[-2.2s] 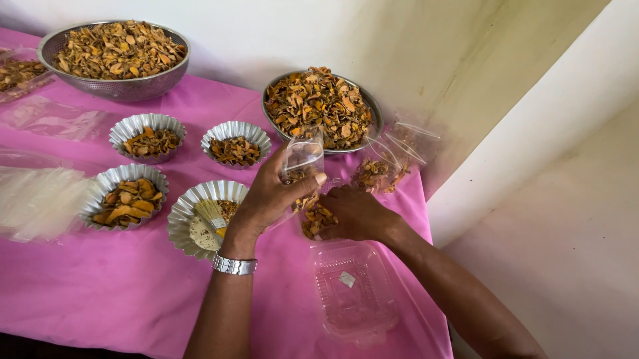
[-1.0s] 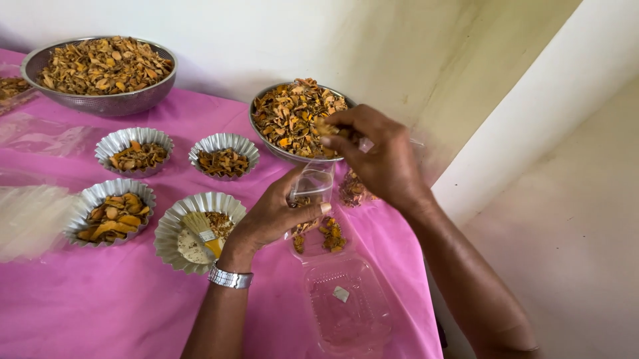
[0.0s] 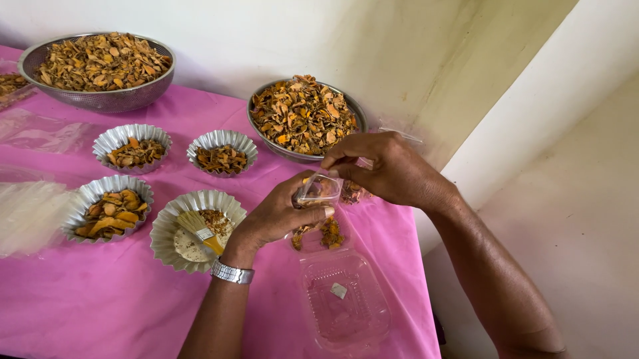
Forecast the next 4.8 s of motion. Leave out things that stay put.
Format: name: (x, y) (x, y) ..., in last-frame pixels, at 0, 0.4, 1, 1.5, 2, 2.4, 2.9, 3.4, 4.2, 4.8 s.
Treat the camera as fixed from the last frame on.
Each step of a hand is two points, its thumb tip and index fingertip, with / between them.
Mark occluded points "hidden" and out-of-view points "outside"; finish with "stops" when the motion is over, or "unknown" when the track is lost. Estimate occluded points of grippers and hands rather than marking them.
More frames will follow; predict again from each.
small clear zip bag of dried slices: (316, 195) (323, 202) (324, 204) (319, 201) (307, 194) (302, 184) (301, 183) (301, 183) (309, 190) (308, 193)
pinch of dried turmeric slices: (330, 234) (330, 234) (330, 234) (330, 234) (330, 234) (331, 230) (327, 230) (343, 173) (320, 161) hidden
left hand: (333, 213)/(331, 181) (338, 223)/(341, 189) (332, 227)/(338, 201) (333, 219)/(337, 187) (328, 213)/(327, 178) (320, 200)/(311, 160) (320, 196)/(306, 155) (321, 200)/(310, 156) (325, 207)/(324, 165) (323, 207)/(325, 170)
right hand: (332, 171)/(325, 163) (321, 177)/(315, 174) (318, 180)/(325, 186) (351, 152)/(341, 145) (361, 166)/(352, 155) (337, 245)/(329, 223) (332, 238)/(330, 230) (339, 177)/(339, 166) (314, 169)/(316, 155) (322, 168)/(319, 158)

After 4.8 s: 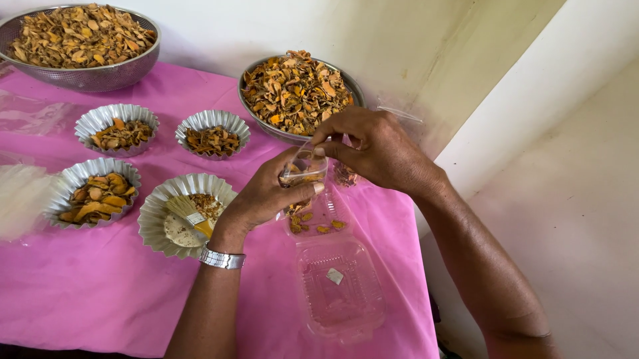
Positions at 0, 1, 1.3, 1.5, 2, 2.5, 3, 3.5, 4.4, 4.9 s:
small clear zip bag of dried slices: (303, 176) (287, 163) (289, 162) (288, 162) (291, 162) (303, 172) (306, 175) (305, 177) (288, 154) (289, 154)
clear plastic clamshell container: (332, 257) (325, 258) (321, 257) (320, 256) (320, 257) (320, 257) (320, 257) (320, 257) (317, 254) (303, 257)
pinch of dried turmeric slices: (296, 222) (296, 222) (290, 221) (291, 221) (340, 147) (313, 136) (308, 154) hidden hidden hidden
left hand: (318, 191)/(320, 152) (312, 181)/(301, 142) (310, 181)/(298, 140) (311, 181)/(297, 139) (313, 182)/(304, 139) (317, 189)/(319, 153) (319, 191)/(320, 162) (319, 190)/(320, 160) (310, 175)/(299, 139) (311, 176)/(294, 136)
right hand: (316, 149)/(313, 138) (297, 234)/(294, 213) (296, 226)/(286, 219) (296, 227)/(289, 220) (341, 161)/(341, 142) (323, 150)/(318, 138) (324, 155)/(314, 151) (324, 151)/(313, 141) (315, 192)/(315, 194) (311, 211)/(311, 209)

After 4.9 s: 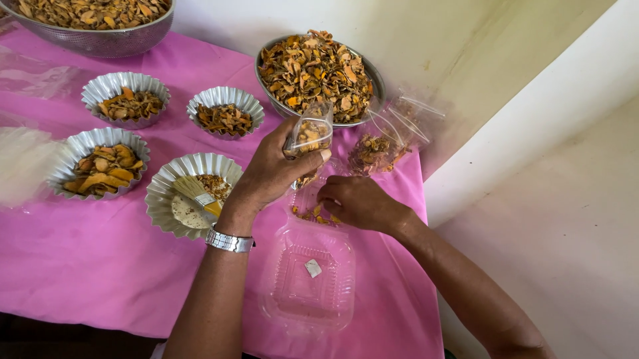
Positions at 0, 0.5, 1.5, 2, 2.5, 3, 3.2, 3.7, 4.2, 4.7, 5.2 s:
small clear zip bag of dried slices: (310, 142) (311, 143) (313, 150) (322, 163) (322, 163) (322, 162) (321, 162) (310, 143) (309, 143) (316, 152) (316, 155)
left hand: (333, 166)/(316, 123) (328, 162)/(314, 122) (329, 170)/(323, 128) (342, 189)/(338, 144) (340, 185)/(339, 140) (338, 182)/(338, 140) (340, 180)/(340, 138) (330, 166)/(323, 131) (330, 164)/(323, 129) (334, 171)/(329, 134) (334, 173)/(332, 135)
right hand: (323, 202)/(323, 200) (322, 225)/(316, 208) (369, 125)/(363, 114) (339, 133)/(329, 129) (333, 128)/(328, 124) (342, 125)/(335, 127) (343, 123)/(331, 118) (346, 225)/(337, 208) (342, 226)/(343, 223) (356, 121)/(360, 112) (333, 115)/(328, 104)

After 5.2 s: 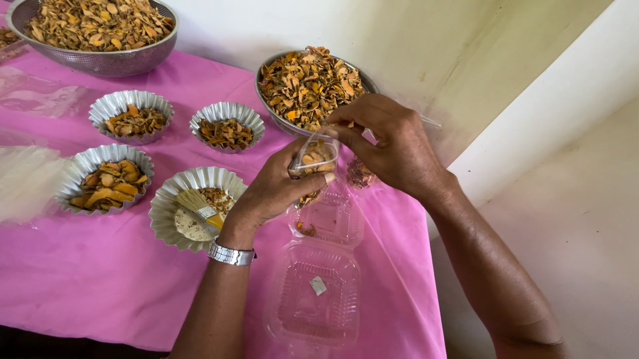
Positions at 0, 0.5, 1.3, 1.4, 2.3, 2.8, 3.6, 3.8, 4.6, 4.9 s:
small clear zip bag of dried slices: (315, 165) (304, 152) (303, 153) (304, 153) (304, 153) (306, 152) (321, 170) (322, 169) (324, 177) (328, 179)
left hand: (333, 182)/(330, 145) (328, 171)/(312, 132) (326, 169)/(315, 138) (326, 168)/(314, 137) (323, 168)/(317, 142) (325, 169)/(319, 141) (339, 191)/(337, 153) (341, 191)/(335, 152) (337, 192)/(340, 160) (340, 196)/(340, 170)
right hand: (330, 126)/(325, 116) (323, 226)/(314, 205) (305, 225)/(301, 219) (305, 225)/(300, 219) (299, 228)/(298, 226) (349, 179)/(343, 168) (338, 139)/(332, 137) (336, 134)/(327, 132) (351, 160)/(345, 150) (356, 158)/(359, 158)

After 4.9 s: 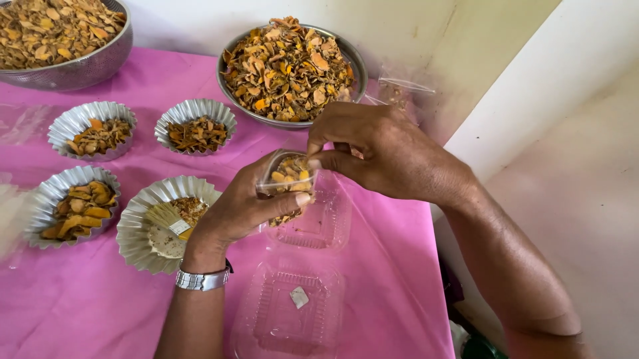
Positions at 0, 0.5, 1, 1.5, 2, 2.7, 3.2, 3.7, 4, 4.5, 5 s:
small clear zip bag of dried slices: (288, 183) (315, 128) (308, 112) (288, 79) (281, 89) (294, 90) (296, 93) stops
left hand: (307, 199)/(310, 166) (274, 156)/(282, 162) (271, 145)/(281, 154) (255, 155)/(265, 139) (245, 152)/(252, 141) (247, 142)/(253, 135) (251, 143)/(255, 137) (254, 145)/(261, 139) (262, 152)/(269, 142) (271, 168)/(281, 157) (270, 163)/(278, 150)
right hand: (309, 159)/(313, 158) (353, 87)/(356, 85) (353, 76)/(359, 70) (351, 9)/(370, 22) (359, 6)/(376, 25) (373, 24)/(380, 34) (373, 28)/(379, 38) (379, 28)/(387, 36) (380, 31)/(388, 39) (381, 25)/(392, 42) (381, 25)/(392, 46)

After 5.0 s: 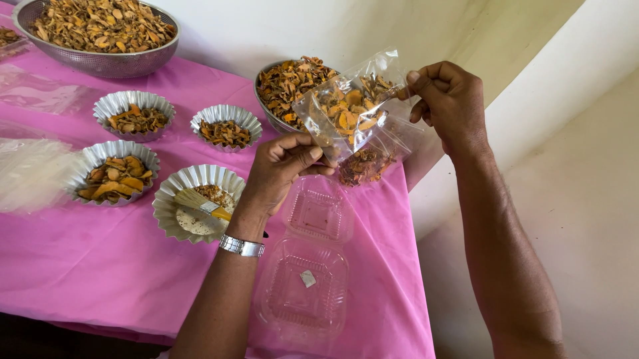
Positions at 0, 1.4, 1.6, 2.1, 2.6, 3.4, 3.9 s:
small clear zip bag of dried slices: (349, 108) (335, 96) (332, 93) (350, 108) (377, 139) (402, 183) (405, 185)
left hand: (320, 153)/(327, 145) (303, 145)/(304, 145) (292, 138)/(290, 131) (302, 142)/(302, 147) (308, 153)/(312, 138) (300, 154)/(308, 150) (301, 156)/(308, 151)
right hand: (409, 74)/(414, 88) (402, 69)/(410, 77) (403, 73)/(411, 82) (409, 78)/(418, 85) (423, 107)/(437, 112) (430, 166)/(432, 164) (432, 161)/(430, 155)

